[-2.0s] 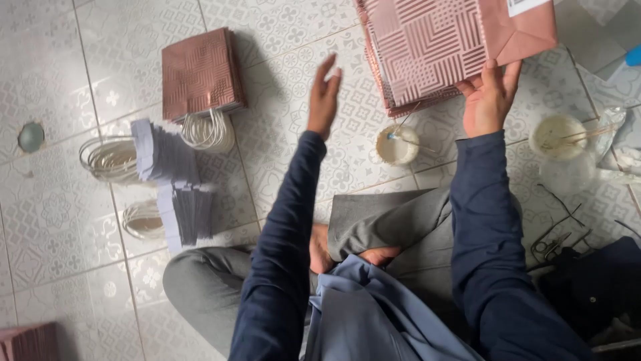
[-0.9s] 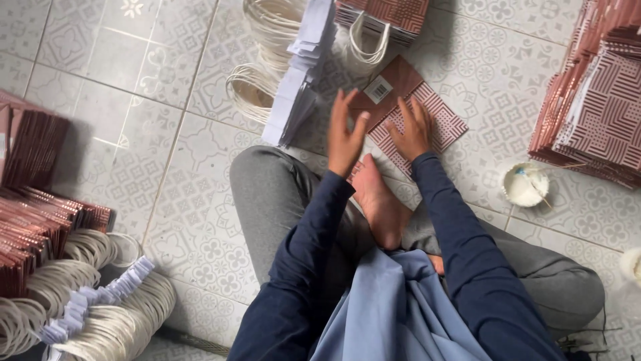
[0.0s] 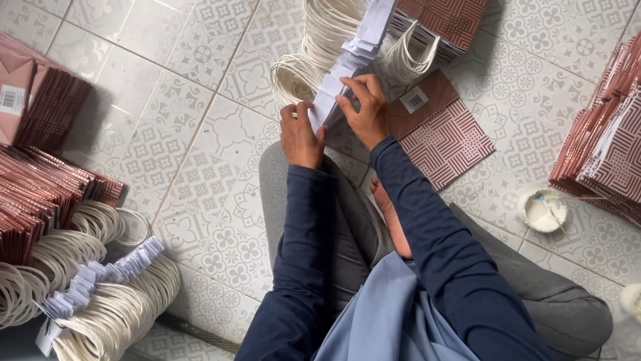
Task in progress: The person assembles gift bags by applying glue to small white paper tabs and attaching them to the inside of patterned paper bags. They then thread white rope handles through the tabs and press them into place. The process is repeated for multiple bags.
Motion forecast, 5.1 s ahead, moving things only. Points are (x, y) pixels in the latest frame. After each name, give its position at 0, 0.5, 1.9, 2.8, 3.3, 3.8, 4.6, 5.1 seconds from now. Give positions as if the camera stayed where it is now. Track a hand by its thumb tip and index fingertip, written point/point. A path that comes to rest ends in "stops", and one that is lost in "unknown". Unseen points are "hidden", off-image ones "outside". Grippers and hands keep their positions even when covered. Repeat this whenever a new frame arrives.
white rope handle with paper tab: hidden (367, 102) (472, 184) (472, 192) (489, 228) (490, 223) (482, 193) (467, 208)
white rope handle with paper tab: hidden hidden hidden (488, 164) (505, 210) (504, 207) (494, 218) (494, 218)
white rope handle with paper tab: hidden hidden (447, 208) (355, 158) stops
thin glue brush with blue tip: (554, 218) (554, 218) (554, 218) (554, 218) (546, 214) (576, 215) (581, 213) (582, 215)
left hand: (324, 129)/(309, 108) (374, 128)/(351, 96) (429, 162)/(429, 151) (440, 158)/(440, 154) (471, 205)/(467, 201) (485, 228)/(481, 227) (460, 184)/(469, 189) (473, 177)/(482, 169)
right hand: (337, 95)/(341, 78) (395, 98)/(400, 90) (498, 181)/(494, 173) (491, 192)/(500, 176) (553, 229)/(564, 224) (575, 210)/(577, 204) (593, 217)/(595, 212) (603, 224)/(600, 217)

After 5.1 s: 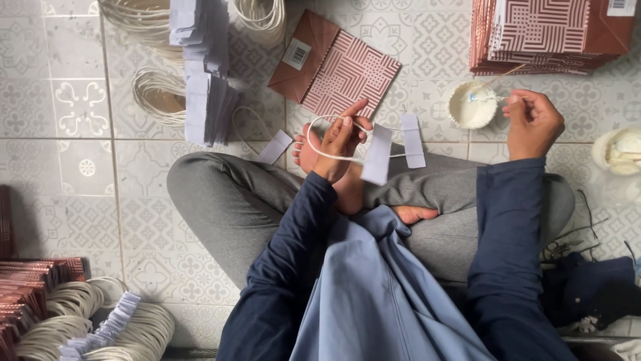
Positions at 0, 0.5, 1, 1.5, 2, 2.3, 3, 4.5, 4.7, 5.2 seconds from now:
white rope handle with paper tab: (363, 149) (367, 135) (369, 134) (369, 137) (370, 140) (369, 140) (367, 137) (365, 127) (368, 128) (400, 73)
thin glue brush with blue tip: (496, 98) (496, 91) (410, 134) (408, 147) (411, 132) (412, 135) (410, 150) (410, 160) (426, 139) (534, 89)
left hand: (348, 118)/(364, 101) (339, 113)/(355, 95) (346, 115)/(357, 95) (347, 116)/(362, 99) (351, 119)/(366, 102) (350, 117)/(365, 101) (346, 116)/(359, 100) (339, 111)/(351, 97) (345, 111)/(358, 97) (404, 50)/(404, 39)
right hand: (518, 99)/(512, 93) (535, 93)/(533, 92) (435, 125)/(436, 122) (425, 135)/(424, 136) (431, 124)/(428, 123) (433, 123)/(429, 123) (425, 143)/(418, 146) (428, 147)/(423, 152) (434, 135)/(428, 139) (556, 91)/(545, 92)

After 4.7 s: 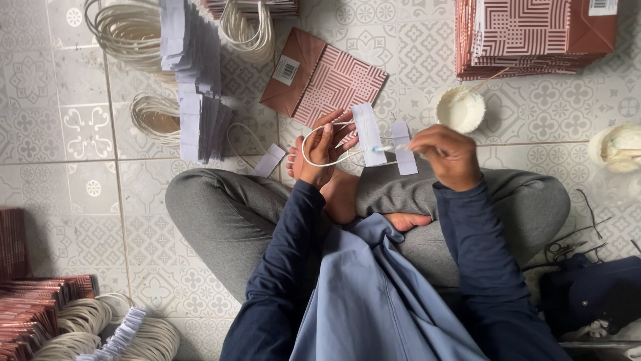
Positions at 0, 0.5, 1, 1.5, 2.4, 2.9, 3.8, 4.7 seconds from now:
white rope handle with paper tab: (355, 137) (386, 83) (418, 64) (420, 51) stops
white rope handle with paper tab: (399, 149) (399, 149) (399, 149) (399, 149) (378, 126) (379, 145) stops
thin glue brush with blue tip: (399, 148) (498, 94) (501, 92) (473, 110) (477, 112) (489, 103) (398, 129) (410, 135)
left hand: (327, 123)/(340, 109) (385, 61)/(386, 50) (391, 61)/(407, 47) (412, 63)/(417, 52) (366, 137)/(376, 141) (365, 148)/(373, 148) (374, 147)/(382, 145) (371, 149)/(382, 146)
right hand: (414, 142)/(408, 146) (533, 93)/(523, 95) (520, 91)/(512, 92) (476, 105)/(471, 106) (482, 108)/(480, 105) (508, 104)/(501, 100) (397, 122)/(394, 123) (409, 127)/(408, 128)

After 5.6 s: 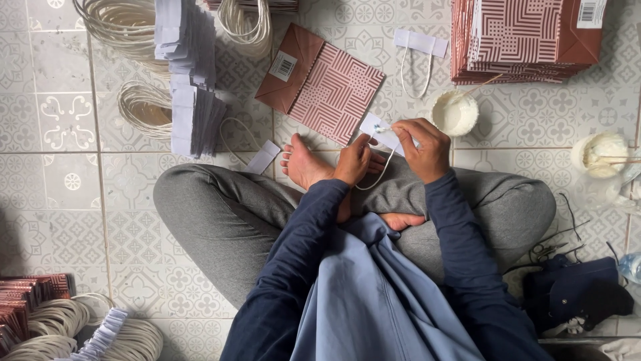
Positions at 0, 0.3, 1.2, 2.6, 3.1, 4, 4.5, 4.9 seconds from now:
white rope handle with paper tab: (381, 143) (381, 144) (379, 144) (377, 141) (371, 138) (365, 132) stops
thin glue brush with blue tip: (396, 128) (391, 124) (399, 135) (413, 131) (419, 137) (413, 130) stops
left hand: (368, 149)/(379, 145) (369, 149)/(379, 145) (383, 155)/(379, 143) (385, 156)/(376, 138) (380, 150)/(371, 133) (376, 143)/(364, 124) stops
right hand: (395, 125)/(393, 126) (392, 120)/(388, 120) (395, 131)/(391, 131) (418, 127)/(415, 128) (424, 136)/(419, 137) (430, 129)/(431, 128) stops

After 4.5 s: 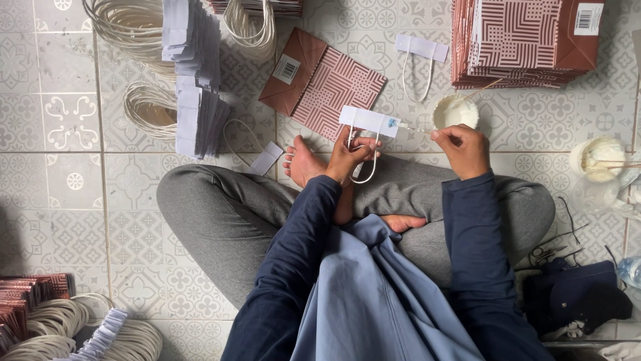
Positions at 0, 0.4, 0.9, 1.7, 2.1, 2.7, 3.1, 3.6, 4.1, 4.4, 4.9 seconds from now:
white rope handle with paper tab: (368, 132) (368, 133) (369, 132) (370, 132) (370, 131) (370, 132) (369, 130) (366, 128) (344, 131) (359, 132) (450, 106)
thin glue brush with blue tip: (416, 129) (413, 132) (455, 114) (470, 117) stops
left hand: (376, 144)/(364, 125) (378, 145)/(366, 126) (377, 143)/(364, 125) (377, 144)/(364, 126) (378, 144)/(366, 127) (377, 144)/(365, 126) (377, 141)/(365, 126) (355, 130)/(359, 118) (360, 133)/(380, 118) (373, 138)/(392, 130) (366, 132)/(356, 95)
right hand: (433, 132)/(436, 135) (432, 136)/(434, 132) (473, 122)/(478, 113) (483, 127)/(487, 124) (487, 125)/(493, 119) (503, 126)/(506, 119) (485, 119)/(488, 110) (360, 150)/(363, 149) (357, 154)/(361, 146) (363, 156)/(367, 150) (450, 115)/(453, 109)

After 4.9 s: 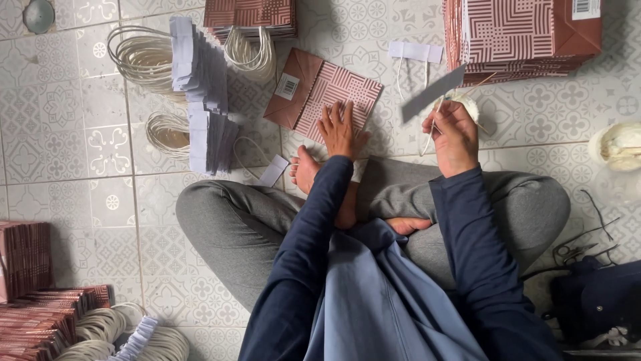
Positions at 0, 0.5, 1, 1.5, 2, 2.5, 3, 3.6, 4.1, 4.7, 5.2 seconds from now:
white rope handle with paper tab: (435, 103) (383, 145) (365, 136) (361, 128) (365, 139) (363, 142) stops
left hand: (365, 137)/(350, 103) (348, 128)/(346, 125) (343, 123)/(344, 118) (343, 124)/(342, 119) (347, 125)/(347, 124) (350, 126)/(349, 124) stops
right hand: (436, 112)/(439, 106) (408, 136)/(399, 128) (392, 129)/(382, 123) (385, 121)/(376, 114) (382, 124)/(375, 120) (376, 128)/(373, 126) stops

